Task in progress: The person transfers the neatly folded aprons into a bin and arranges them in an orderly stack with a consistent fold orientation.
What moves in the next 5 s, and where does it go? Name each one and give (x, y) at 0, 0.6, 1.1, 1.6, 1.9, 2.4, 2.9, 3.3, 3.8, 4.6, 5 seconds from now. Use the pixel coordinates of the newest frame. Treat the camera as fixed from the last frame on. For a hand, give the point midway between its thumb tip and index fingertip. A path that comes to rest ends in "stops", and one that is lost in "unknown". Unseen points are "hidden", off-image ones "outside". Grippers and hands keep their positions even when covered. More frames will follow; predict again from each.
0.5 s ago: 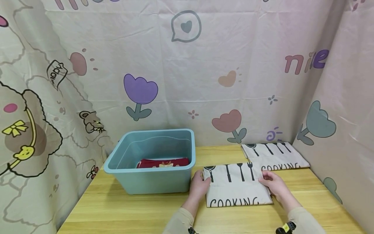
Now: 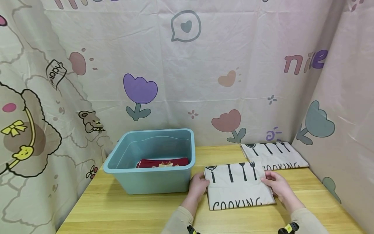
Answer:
folded white COOKING apron: (238, 185) (242, 183) (246, 176) (250, 168) (250, 162) (242, 154) (226, 151) (210, 148) (193, 145) (168, 143) (161, 143)
left hand: (204, 179) (206, 176) (209, 168) (212, 159) (212, 151) (204, 143) (186, 139) (168, 137) (150, 135) (127, 133) (123, 133)
right hand: (259, 180) (263, 177) (269, 169) (276, 161) (278, 155) (271, 148) (254, 144) (238, 141) (221, 138) (197, 136) (189, 135)

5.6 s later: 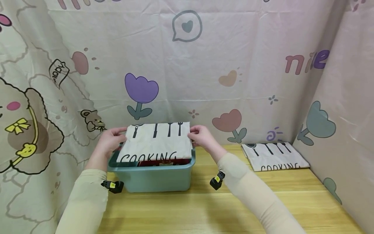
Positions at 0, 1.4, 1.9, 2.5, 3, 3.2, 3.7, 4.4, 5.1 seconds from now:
folded white COOKING apron: (156, 141) (163, 161) stops
folded white COOKING apron: (275, 156) (275, 156) (275, 156) (275, 156) (275, 156) (275, 156) (275, 156) (272, 159) (263, 166)
left hand: (120, 133) (132, 143) (141, 147) (152, 153) (159, 159) (164, 161) (175, 164) (198, 161) (218, 161)
right hand: (184, 134) (211, 141) (226, 145) (243, 151) (251, 158) (253, 160) (256, 168) (252, 174) (243, 180)

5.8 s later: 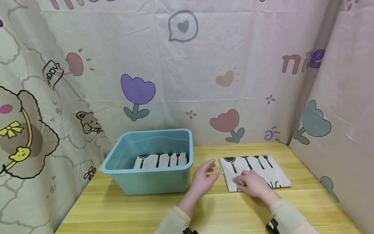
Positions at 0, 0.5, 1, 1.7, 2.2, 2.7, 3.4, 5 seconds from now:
folded white COOKING apron: (254, 172) (250, 178) stops
right hand: (233, 186) (226, 192) (227, 187) (255, 170) (269, 168) (272, 170) (273, 172) (273, 166)

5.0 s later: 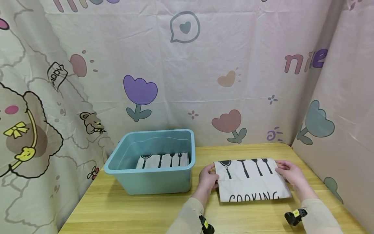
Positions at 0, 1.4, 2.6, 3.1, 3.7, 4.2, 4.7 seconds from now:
folded white COOKING apron: (252, 179) (259, 162) (245, 147) (232, 142) (214, 141) (201, 141) (186, 142)
left hand: (214, 172) (218, 151) (203, 134) (190, 129) (173, 129) (160, 130) (145, 131)

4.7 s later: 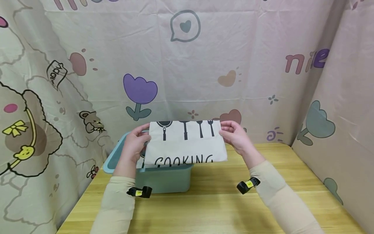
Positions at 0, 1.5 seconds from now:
folded white COOKING apron: (186, 142) (155, 143)
left hand: (145, 130) (116, 132)
right hand: (217, 128) (187, 130)

